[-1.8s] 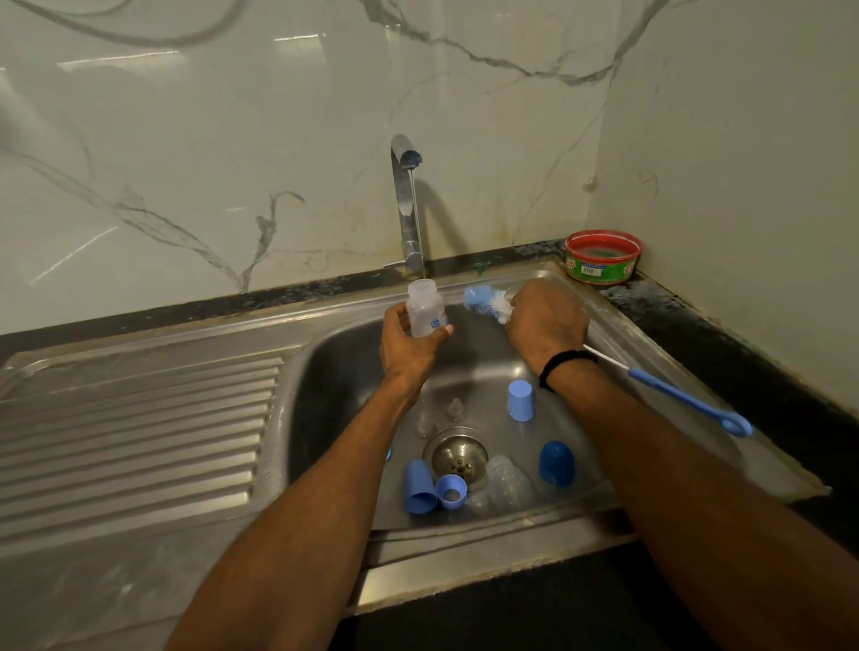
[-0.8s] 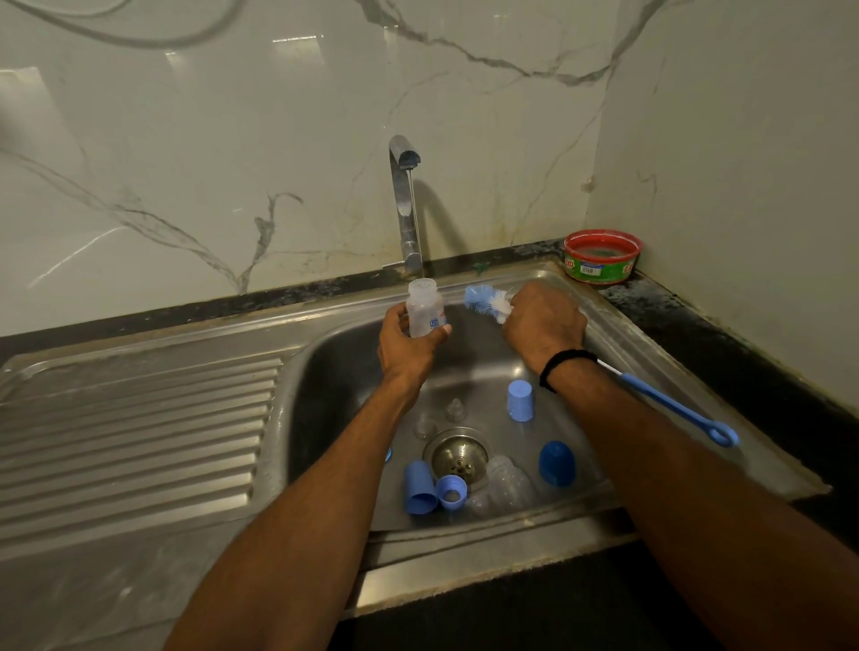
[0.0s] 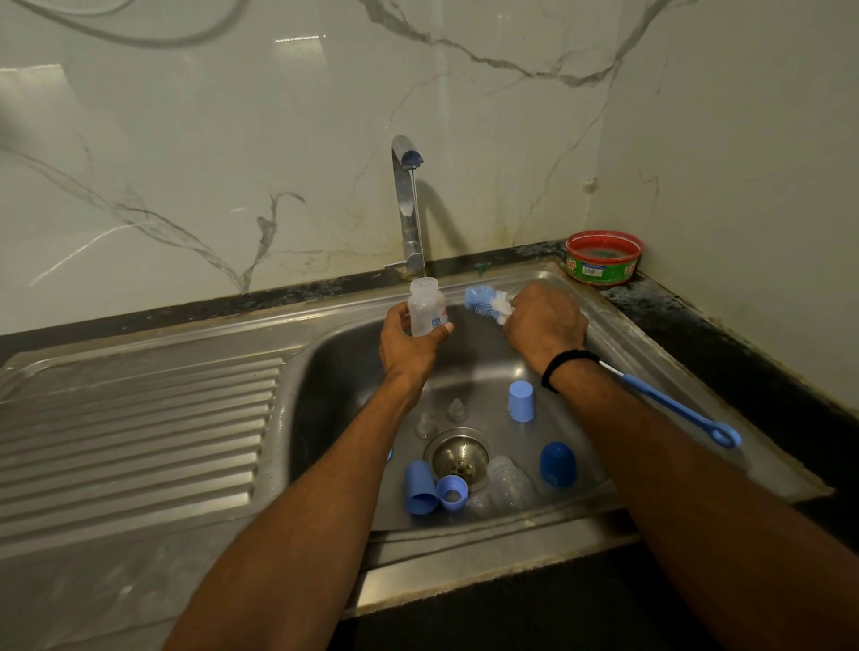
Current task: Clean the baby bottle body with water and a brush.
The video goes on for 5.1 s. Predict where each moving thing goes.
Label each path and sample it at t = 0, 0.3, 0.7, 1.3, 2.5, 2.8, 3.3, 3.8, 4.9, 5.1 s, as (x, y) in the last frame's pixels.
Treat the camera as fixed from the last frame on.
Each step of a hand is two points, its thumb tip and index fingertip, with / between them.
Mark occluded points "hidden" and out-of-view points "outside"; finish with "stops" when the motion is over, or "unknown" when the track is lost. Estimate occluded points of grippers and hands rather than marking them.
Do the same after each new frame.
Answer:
blue and white bottle brush: (486, 301) (485, 301) (484, 302) (481, 304) (480, 307) (470, 308) (469, 307) (469, 311) (466, 317) (465, 317)
clear baby bottle with blue print: (427, 307) (427, 308) (426, 308) (425, 308) (421, 295) (387, 316) (377, 328) (396, 347) (401, 352) (397, 341)
left hand: (446, 327)/(413, 307) (446, 327)/(413, 307) (446, 328)/(413, 308) (445, 328)/(412, 308) (441, 312)/(404, 289) (412, 340)/(376, 316) (405, 352)/(370, 329) (413, 359)/(384, 336) stops
right hand: (509, 317)/(523, 305) (507, 319)/(522, 305) (505, 319)/(521, 305) (503, 320)/(519, 305) (503, 322)/(516, 310) (498, 322)/(509, 311) (494, 319)/(507, 308) (495, 323)/(507, 311) (489, 332)/(504, 313) (488, 335)/(502, 317)

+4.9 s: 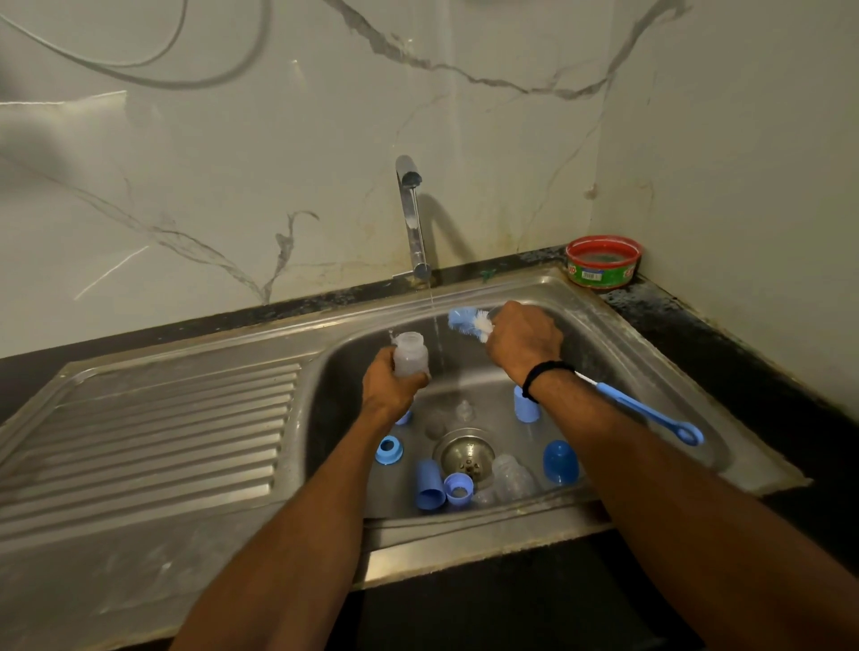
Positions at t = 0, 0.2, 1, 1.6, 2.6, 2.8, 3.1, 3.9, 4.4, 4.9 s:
blue and white bottle brush: (468, 321) (467, 321) (462, 324) (466, 322) (459, 337) (473, 336) (480, 331) (491, 329) (489, 330) (472, 359)
clear baby bottle with blue print: (409, 356) (405, 345) (406, 343) (412, 351) (398, 349) (407, 351) (438, 331) (419, 316) (413, 318) (397, 336)
left hand: (423, 370)/(398, 347) (422, 366)/(396, 344) (418, 366)/(388, 336) (422, 345)/(399, 321) (379, 340)/(378, 343) (398, 338)/(388, 338) (444, 322)/(423, 317) (414, 309)/(410, 322) (421, 314)/(389, 312) (410, 337)/(379, 316)
right hand: (490, 335)/(504, 317) (489, 337)/(502, 320) (482, 337)/(495, 322) (483, 335)/(499, 316) (481, 353)/(492, 337) (491, 348)/(503, 334) (498, 340)/(509, 333) (511, 342)/(522, 330) (508, 343)/(521, 331) (493, 359)/(504, 349)

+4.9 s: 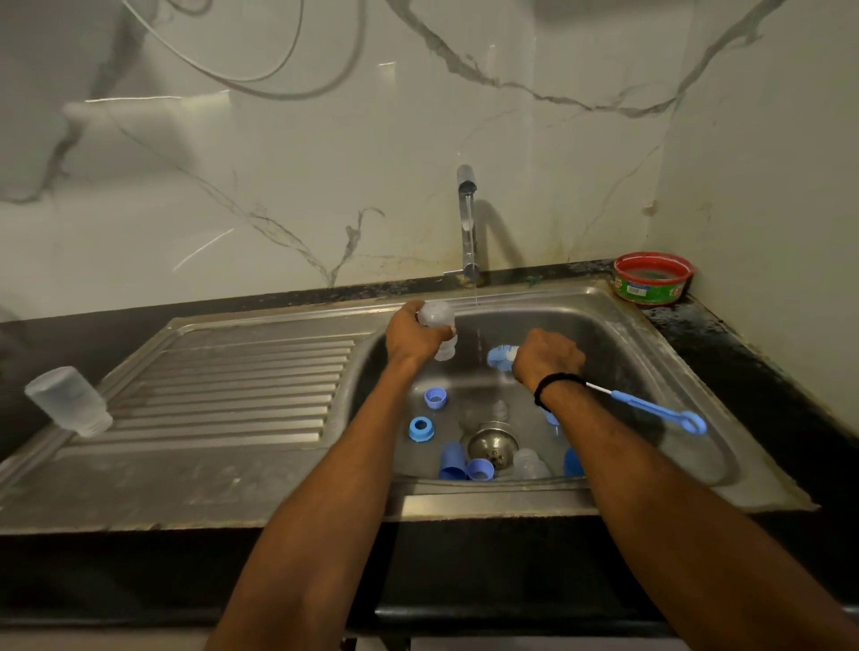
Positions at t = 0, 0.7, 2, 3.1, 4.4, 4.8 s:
blue and white bottle brush: (503, 357) (481, 358) (172, 329) (169, 348) (181, 351) (204, 330)
clear baby bottle with blue print: (438, 328) (372, 323) (149, 351) (144, 376) (142, 376) (124, 373)
left hand: (449, 330)/(423, 308) (371, 319)/(341, 300) (138, 352)/(105, 335) (133, 374)/(103, 357) (138, 356)/(99, 340) (162, 338)/(132, 318)
right hand: (522, 359)/(534, 352) (496, 365)/(519, 355) (183, 350)/(190, 358) (186, 372)/(187, 372) (200, 376)/(199, 375) (231, 354)/(230, 363)

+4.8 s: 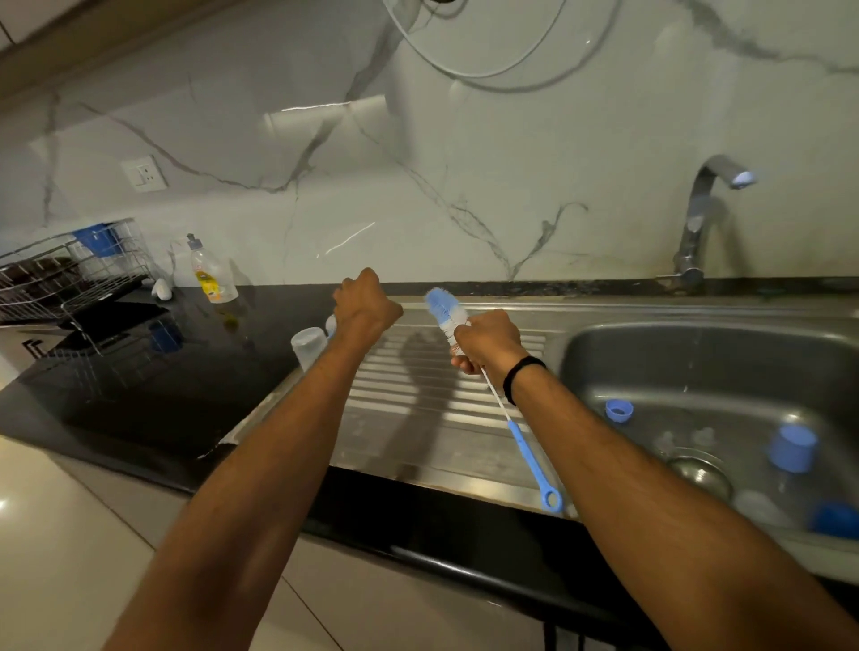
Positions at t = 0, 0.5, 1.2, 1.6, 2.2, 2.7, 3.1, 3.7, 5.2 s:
blue and white bottle brush: (444, 309) (601, 283) (753, 345) (738, 361) (756, 338) (736, 319) (737, 320) (748, 325) (749, 328)
clear plastic baby bottle: (761, 509) (761, 509) (761, 509) (751, 467) (736, 407) (665, 333) (652, 331) (657, 331) (669, 326)
left hand: (398, 311)/(376, 291) (545, 323)/(508, 292) (740, 464)/(724, 448) (830, 527)/(752, 511) (758, 422)/(713, 401) (663, 316)/(654, 335) (642, 314)/(638, 328) (646, 321)/(637, 332) (664, 320)/(662, 322)
right hand: (466, 334)/(461, 342) (646, 319)/(631, 314) (818, 378)/(798, 366) (791, 389)/(780, 374) (822, 374)/(797, 362) (798, 348)/(777, 334) (826, 341)/(798, 312) (837, 336)/(814, 315) (834, 339)/(816, 322)

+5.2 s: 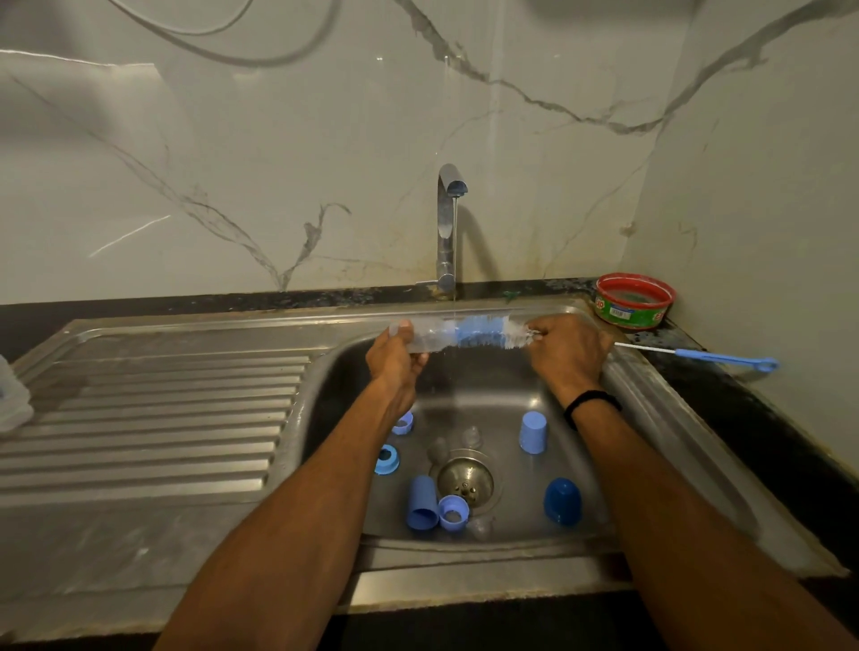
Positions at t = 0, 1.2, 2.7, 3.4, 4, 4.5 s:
blue and white bottle brush: (481, 332) (462, 353) (462, 346) (457, 356) (461, 337) (459, 345)
clear plastic baby bottle: (421, 334) (430, 354) (432, 350) (434, 357) (419, 340) (430, 343)
left hand: (415, 330)/(417, 331) (414, 346)/(409, 331) (413, 344)/(414, 342) (410, 348)/(408, 330) (405, 348)/(400, 326) (413, 350)/(410, 326)
right hand: (537, 337)/(526, 323) (500, 344)/(486, 337) (501, 338)/(489, 328) (499, 344)/(487, 336) (503, 343)/(490, 332) (499, 351)/(484, 339)

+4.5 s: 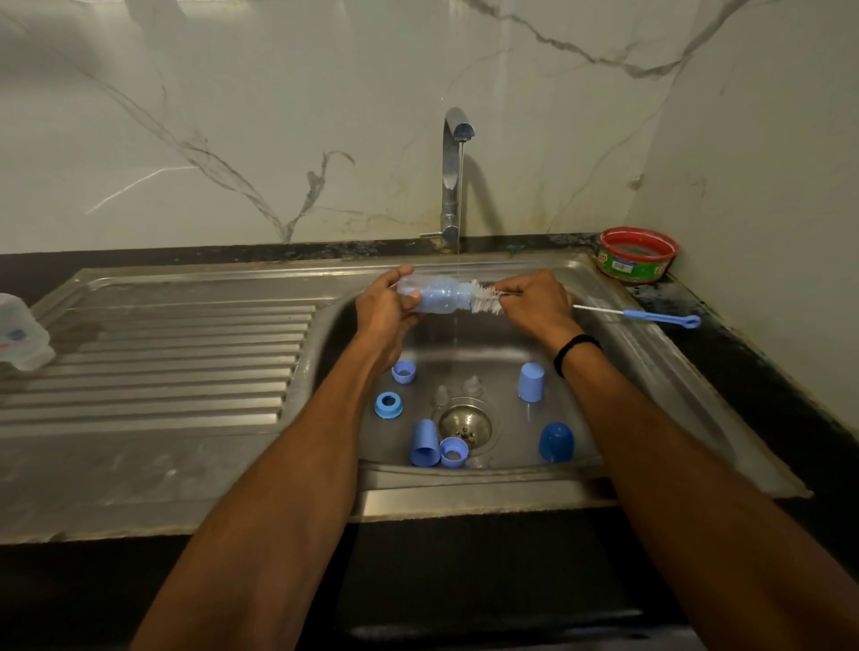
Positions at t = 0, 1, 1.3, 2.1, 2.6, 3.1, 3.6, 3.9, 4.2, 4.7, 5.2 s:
blue and white bottle brush: (462, 295) (464, 290) (467, 289) (470, 293) (473, 296) (476, 291) (475, 292) (475, 282) (473, 282) (461, 268) (464, 261)
clear plastic baby bottle: (434, 294) (433, 294) (425, 293) (436, 298) (437, 302) (444, 290) (433, 298) (424, 293) (415, 290) (451, 294) (446, 286)
left hand: (417, 300)/(414, 277) (411, 290)/(414, 293) (411, 291)/(413, 287) (416, 284)/(423, 290) (433, 301)/(429, 287) (435, 292)/(439, 297) (427, 300)/(424, 283) (410, 286)/(407, 288) (392, 280)/(394, 294) (431, 284)/(427, 294) (444, 282)/(420, 280)
right hand: (501, 301)/(486, 290) (511, 291)/(497, 280) (514, 291)/(501, 279) (508, 294)/(493, 284) (509, 295)/(496, 285) (511, 294)/(501, 283) (516, 295)/(503, 283) (520, 285)/(511, 271) (524, 282)/(516, 269) (506, 298)/(493, 289) (499, 296)/(487, 288)

